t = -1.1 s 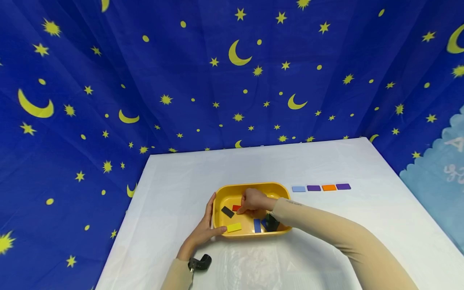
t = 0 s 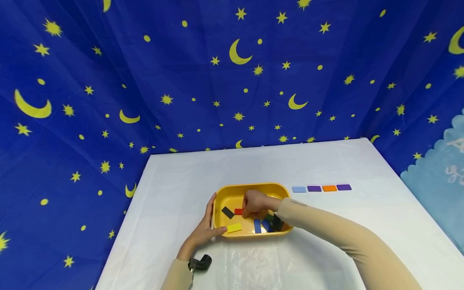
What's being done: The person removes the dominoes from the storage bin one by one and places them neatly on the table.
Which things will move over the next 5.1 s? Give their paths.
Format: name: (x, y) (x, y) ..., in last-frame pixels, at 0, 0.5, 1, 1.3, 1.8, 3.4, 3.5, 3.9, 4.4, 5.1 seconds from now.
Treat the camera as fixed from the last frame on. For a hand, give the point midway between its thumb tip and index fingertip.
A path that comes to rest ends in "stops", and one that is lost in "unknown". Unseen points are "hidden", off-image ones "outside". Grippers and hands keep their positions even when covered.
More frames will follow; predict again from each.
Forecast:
red domino: (239, 211) (239, 211) (239, 213) (240, 210) (247, 193) hidden hidden hidden (358, 184) (358, 184)
right hand: (243, 215) (244, 213) (244, 218) (244, 214) (251, 196) unknown

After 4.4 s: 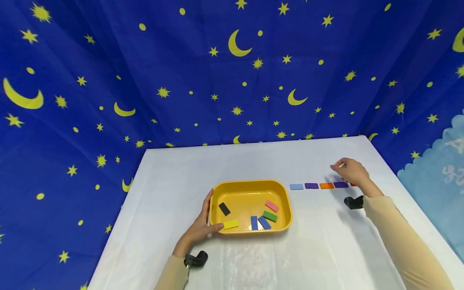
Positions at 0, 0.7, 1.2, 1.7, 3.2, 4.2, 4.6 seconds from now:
black domino: (224, 209) (224, 209) (227, 207) (232, 206) (251, 181) (299, 195) (298, 195)

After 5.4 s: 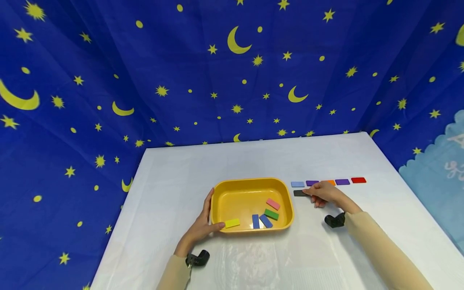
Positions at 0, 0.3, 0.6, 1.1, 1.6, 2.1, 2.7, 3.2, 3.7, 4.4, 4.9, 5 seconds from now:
yellow domino: (233, 223) (233, 223) (233, 223) (233, 223) (233, 224) (232, 213) (234, 212) (233, 211) (233, 212) (251, 189) (298, 172) (304, 177)
right hand: (306, 195) (307, 194) (307, 194) (272, 184) (239, 216) (238, 212) (238, 215) (238, 214) (238, 216) (255, 189) (302, 174) (307, 178)

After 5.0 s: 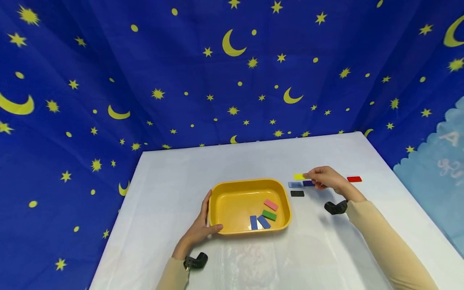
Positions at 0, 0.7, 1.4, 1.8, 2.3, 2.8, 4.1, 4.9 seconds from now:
yellow domino: (299, 176) (313, 191) stops
pink domino: (270, 205) (270, 205) (270, 205) (270, 205) (270, 205) (258, 209) (251, 208) (251, 208)
right hand: (304, 178) (320, 193) (314, 189) (275, 193) (264, 194) (261, 204) (247, 203) (251, 210)

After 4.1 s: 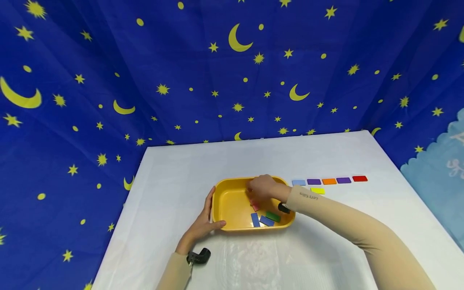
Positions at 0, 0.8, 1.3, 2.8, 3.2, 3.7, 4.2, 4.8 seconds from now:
pink domino: (254, 205) (254, 206) (267, 179) (332, 190) stops
green domino: (273, 217) (273, 217) (273, 217) (273, 217) (273, 217) (275, 217) (275, 217) (255, 213)
right hand: (251, 200) (255, 208) (265, 183) (340, 192) unknown

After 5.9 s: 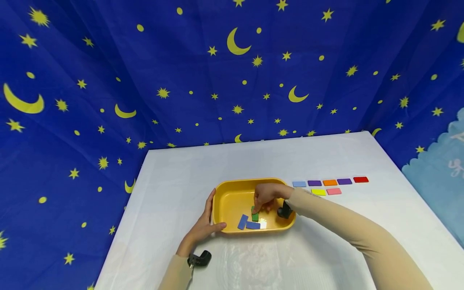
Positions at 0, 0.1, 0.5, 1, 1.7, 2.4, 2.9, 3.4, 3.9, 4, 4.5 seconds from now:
green domino: (255, 214) (254, 213) (253, 202) (288, 169) (347, 185) (349, 190) stops
blue domino: (243, 222) (243, 222) (243, 222) (243, 222) (243, 222) (243, 222) (243, 222) (243, 222) (238, 216) (238, 217) (240, 207)
right hand: (255, 212) (256, 211) (253, 202) (291, 170) (353, 187) (357, 194) (357, 194) (285, 184) (247, 211) (247, 212) (248, 206)

